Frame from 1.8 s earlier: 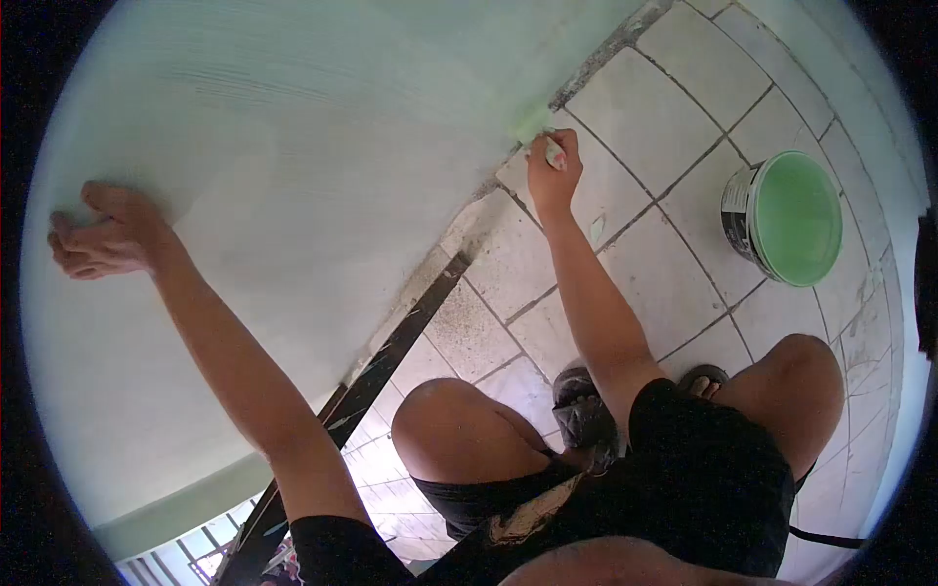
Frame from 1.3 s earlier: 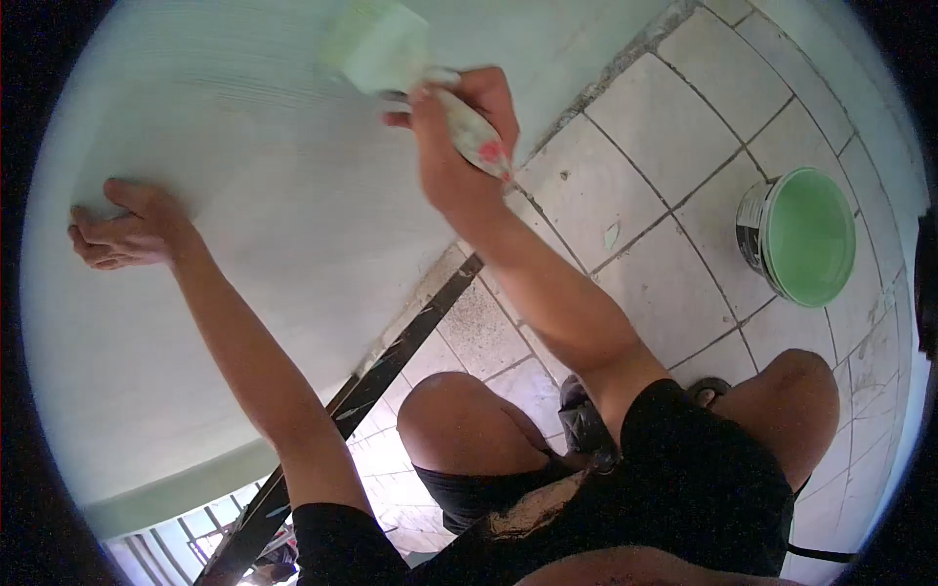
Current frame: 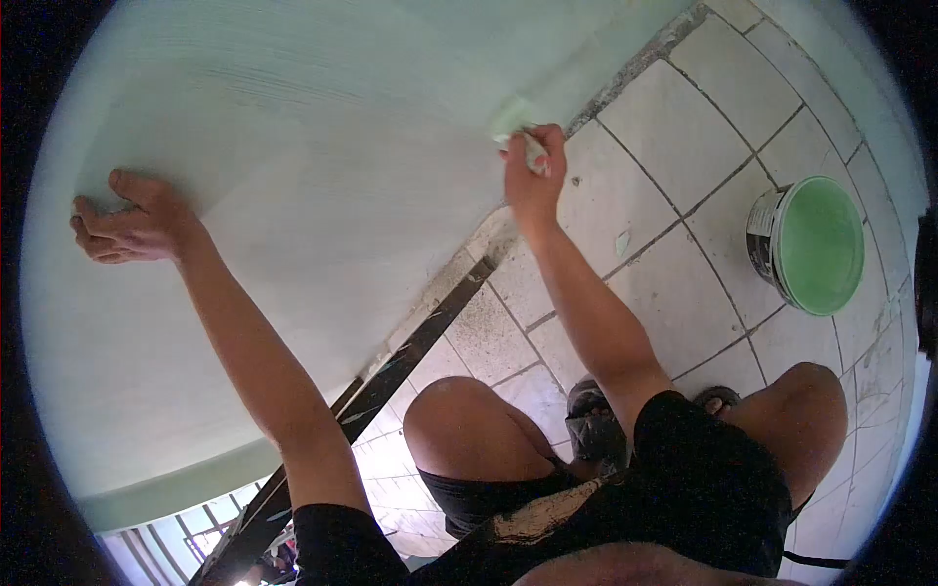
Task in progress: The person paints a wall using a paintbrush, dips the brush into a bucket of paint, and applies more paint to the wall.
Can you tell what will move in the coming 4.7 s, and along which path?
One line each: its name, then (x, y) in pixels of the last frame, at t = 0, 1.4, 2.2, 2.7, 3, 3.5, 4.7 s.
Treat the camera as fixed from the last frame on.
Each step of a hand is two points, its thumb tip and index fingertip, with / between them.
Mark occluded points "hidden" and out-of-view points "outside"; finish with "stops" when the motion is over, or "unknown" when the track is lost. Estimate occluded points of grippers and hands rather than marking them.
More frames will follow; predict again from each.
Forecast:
paintbrush with pale green bristles: (523, 135) (367, 76) (473, 118) (558, 171) (539, 156) (254, 52) (546, 106)
left hand: (118, 159)/(85, 195) (112, 179)/(79, 204) (133, 152)/(97, 189) (131, 151)/(100, 200) (123, 157)/(90, 196) (119, 167)/(81, 198) (112, 172)/(80, 201)
right hand: (517, 137)/(525, 136) (353, 69)/(380, 64) (475, 119)/(494, 115) (553, 179)/(558, 177) (538, 163)/(548, 164) (251, 62)/(311, 45) (551, 108)/(568, 108)

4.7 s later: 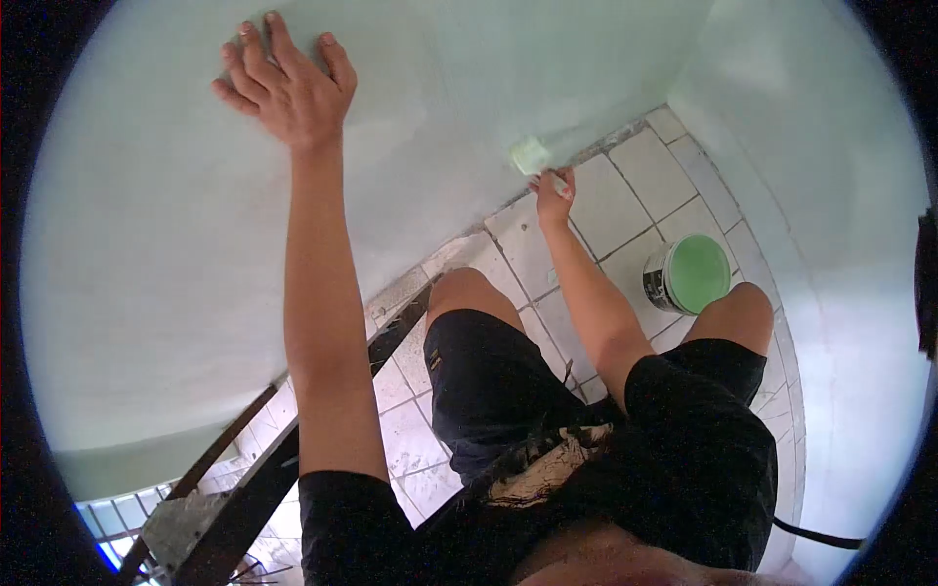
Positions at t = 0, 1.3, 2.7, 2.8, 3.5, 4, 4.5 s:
paintbrush with pale green bristles: (539, 167) (521, 147) (512, 94) (522, 26) (577, 191) (569, 161) hidden
left hand: (332, 29)/(280, 13) (330, 31)/(278, 13) (329, 31)/(274, 13) (325, 33)/(272, 15) (283, 17)/(241, 3) outside outside
right hand: (543, 169)/(552, 172) (524, 153)/(535, 154) (523, 93)/(531, 101) (522, 26)/(534, 36) (583, 187)/(592, 182) (582, 158)/(586, 160) unknown

